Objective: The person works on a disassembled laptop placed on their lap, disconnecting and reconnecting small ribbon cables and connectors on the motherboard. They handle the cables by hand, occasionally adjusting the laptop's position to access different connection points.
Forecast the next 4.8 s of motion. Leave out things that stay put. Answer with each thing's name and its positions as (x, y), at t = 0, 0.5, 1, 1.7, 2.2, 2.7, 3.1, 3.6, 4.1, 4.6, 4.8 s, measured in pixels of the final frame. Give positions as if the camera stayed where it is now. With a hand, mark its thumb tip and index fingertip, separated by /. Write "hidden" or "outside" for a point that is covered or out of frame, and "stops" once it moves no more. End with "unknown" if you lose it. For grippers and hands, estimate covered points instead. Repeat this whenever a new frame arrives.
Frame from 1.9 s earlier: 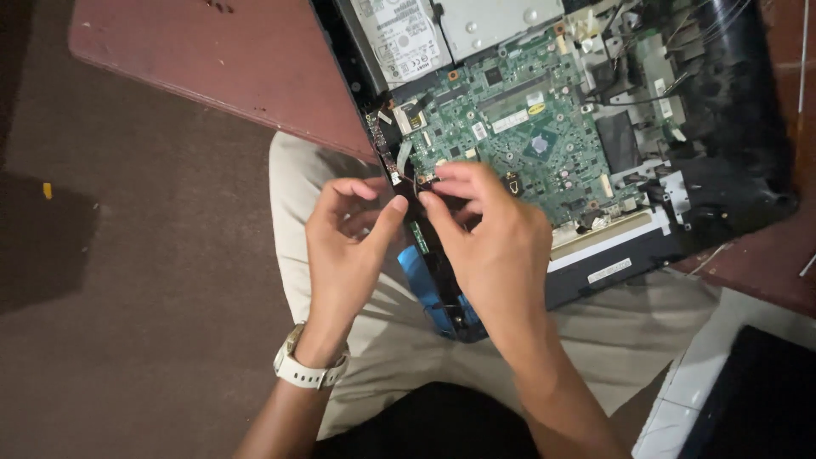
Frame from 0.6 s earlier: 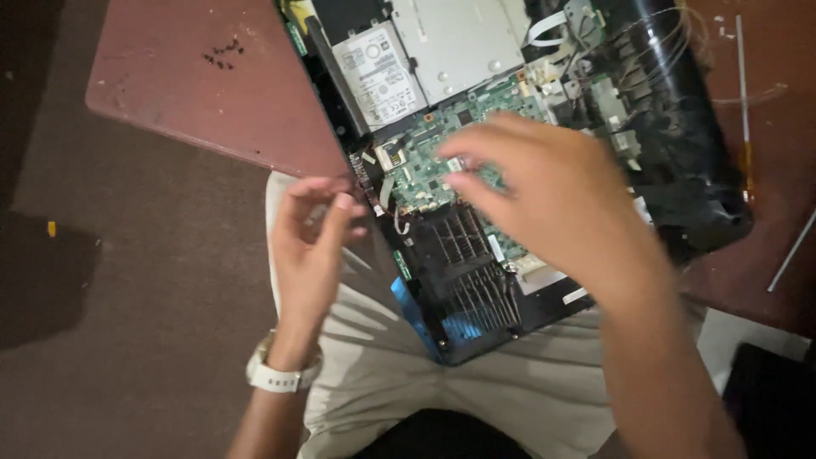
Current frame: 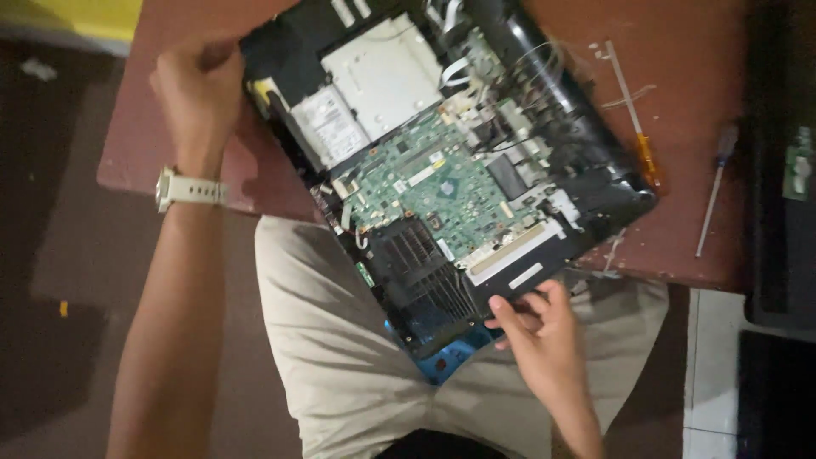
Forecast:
opened black laptop chassis: (431, 147) (455, 139) (405, 180) (412, 165) stops
short pale ribbon cable: (345, 218) (345, 218) (345, 218) (345, 218) (345, 218) (453, 280) (450, 278) stops
left hand: (231, 54)/(239, 39) (247, 89)/(239, 35) (265, 331)/(246, 323) (266, 308)/(258, 306) (269, 302)/(246, 302) (330, 327)/(304, 318) (439, 266)/(442, 259) (448, 271)/(444, 271) (428, 258)/(436, 253) (434, 236)/(420, 252) (423, 229)/(417, 252)
right hand: (495, 300)/(523, 293) (528, 301)/(553, 274) (582, 188)/(581, 148) (584, 180)/(593, 150) (470, 305)/(469, 270) (462, 288)/(464, 270) (464, 293)/(466, 277) (461, 294)/(464, 269) (446, 259)/(451, 247) stops

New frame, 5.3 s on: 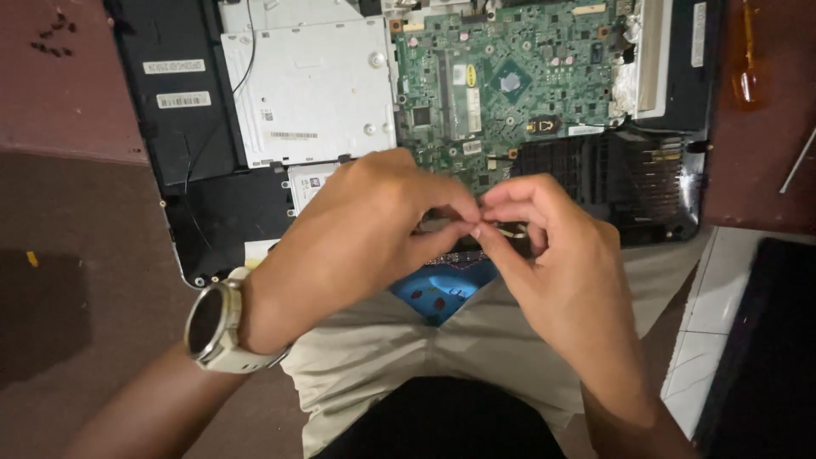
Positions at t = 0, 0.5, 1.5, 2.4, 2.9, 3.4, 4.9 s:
short pale ribbon cable: (476, 227) (472, 225) (465, 220) (464, 210) stops
left hand: (466, 235)/(472, 225) (447, 199)/(445, 205) (423, 207)/(430, 185) (419, 222)/(417, 159) (440, 269)/(434, 236) (456, 289)/(447, 269) (456, 343)/(422, 294)
right hand: (480, 228)/(490, 207) (466, 249)/(485, 230) (471, 225)/(489, 203) (465, 231)/(468, 217) (465, 234)/(469, 228) (460, 233)/(466, 227) (460, 233)/(462, 228)

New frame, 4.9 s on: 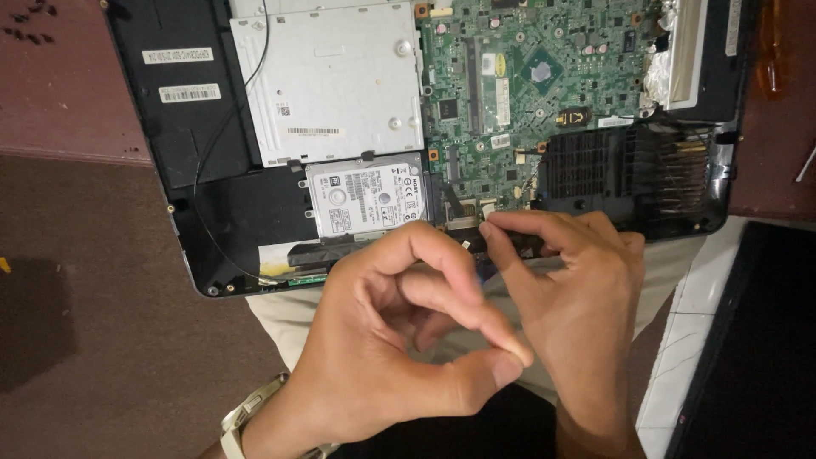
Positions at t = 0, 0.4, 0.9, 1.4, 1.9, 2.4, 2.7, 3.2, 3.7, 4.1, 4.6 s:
short pale ribbon cable: (488, 210) (487, 209) (488, 210) (487, 210) (483, 228) stops
left hand: (516, 356)/(478, 304) (514, 360)/(439, 309) (520, 350)/(468, 304) (520, 363)/(455, 311) (530, 372)/(435, 327) outside outside outside outside outside outside
right hand: (486, 231)/(488, 225) (485, 230)/(490, 224) (485, 230)/(490, 225) (489, 232)/(489, 228) (578, 343)/(564, 322) outside outside outside outside outside (681, 417)/(681, 420)

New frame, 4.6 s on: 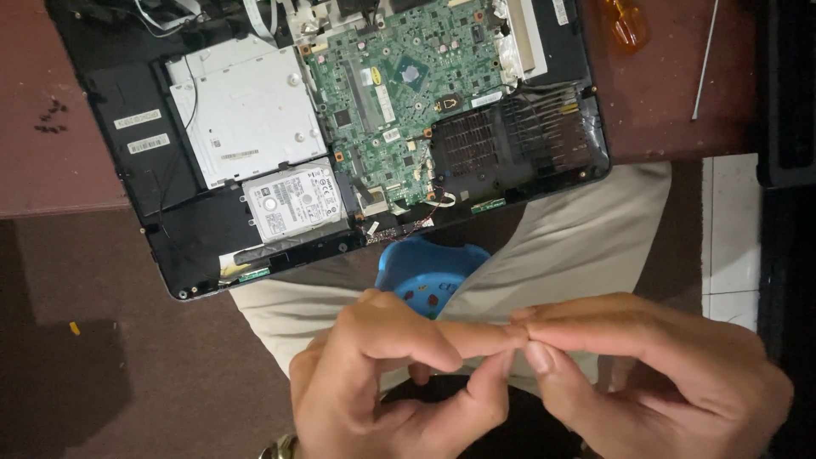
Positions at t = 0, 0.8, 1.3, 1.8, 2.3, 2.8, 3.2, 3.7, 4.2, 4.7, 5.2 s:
short pale ribbon cable: (396, 209) (396, 209) (396, 209) (396, 209) (396, 209) (386, 202) (387, 196) (387, 193) (377, 177) (397, 208) (398, 208)
left hand: (502, 335)/(454, 360) (521, 348)/(437, 334) (514, 356)/(431, 340) (459, 332)/(417, 319) (403, 323)/(378, 308) (353, 210)/(364, 235) (377, 198)/(373, 188) (369, 174)/(371, 185) (382, 180)/(381, 191) (389, 200)/(397, 196) (392, 196)/(397, 200)
right hand: (529, 325)/(524, 325) (547, 355)/(549, 363) (545, 376)/(555, 376) (552, 301)/(576, 310) (469, 208)/(474, 208) (400, 208)/(401, 201) (411, 206)/(406, 202) (418, 213)/(411, 200) (444, 245)/(428, 226) (429, 239)/(411, 221) (429, 245)/(412, 218)

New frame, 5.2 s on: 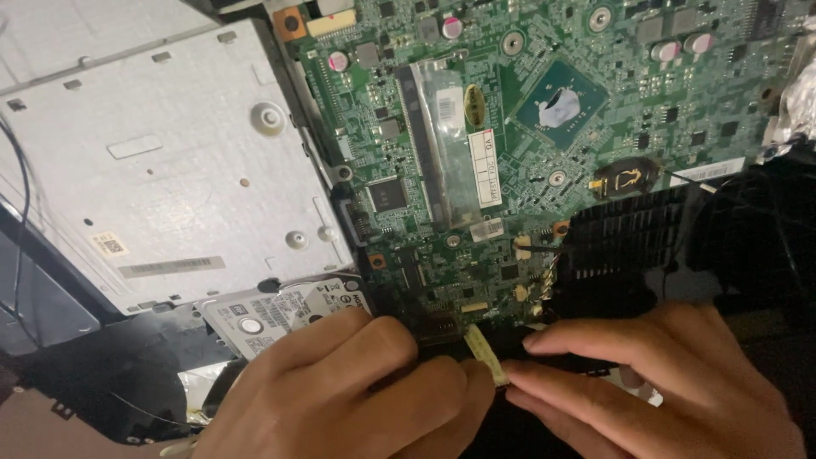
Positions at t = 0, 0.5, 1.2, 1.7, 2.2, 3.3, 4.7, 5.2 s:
short pale ribbon cable: (485, 354) (484, 346) (494, 345) (482, 354) (480, 356) (468, 346) hidden hidden
left hand: (506, 418)/(499, 381) (508, 400)/(501, 357) (480, 441)/(488, 329) (470, 398)/(473, 359) (406, 380)/(414, 355) (81, 415)/(76, 405) (444, 382)/(431, 393) outside
right hand: (525, 399)/(498, 351) (493, 386)/(496, 345) (536, 362)/(518, 329) (503, 351)/(508, 328) (482, 371)/(490, 360) (480, 346)/(491, 343) (536, 376)/(555, 386) outside

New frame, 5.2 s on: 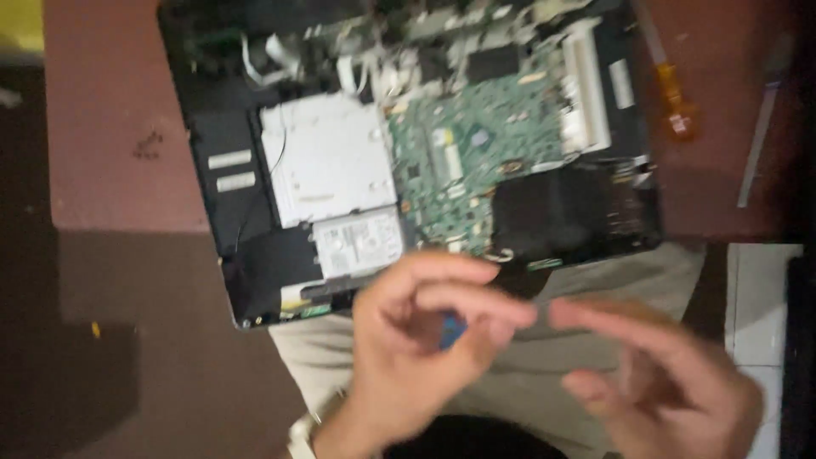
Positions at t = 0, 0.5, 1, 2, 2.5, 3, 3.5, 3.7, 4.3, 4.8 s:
left hand: (507, 323)/(493, 272) (608, 429)/(588, 369) outside/(654, 413) (673, 457)/(653, 410) outside outside/(680, 457) outside outside outside/(655, 446) outside/(638, 454)
right hand: (562, 372)/(583, 311) (648, 433)/(645, 409) outside/(676, 442) outside/(677, 453) outside outside outside outside outside outside

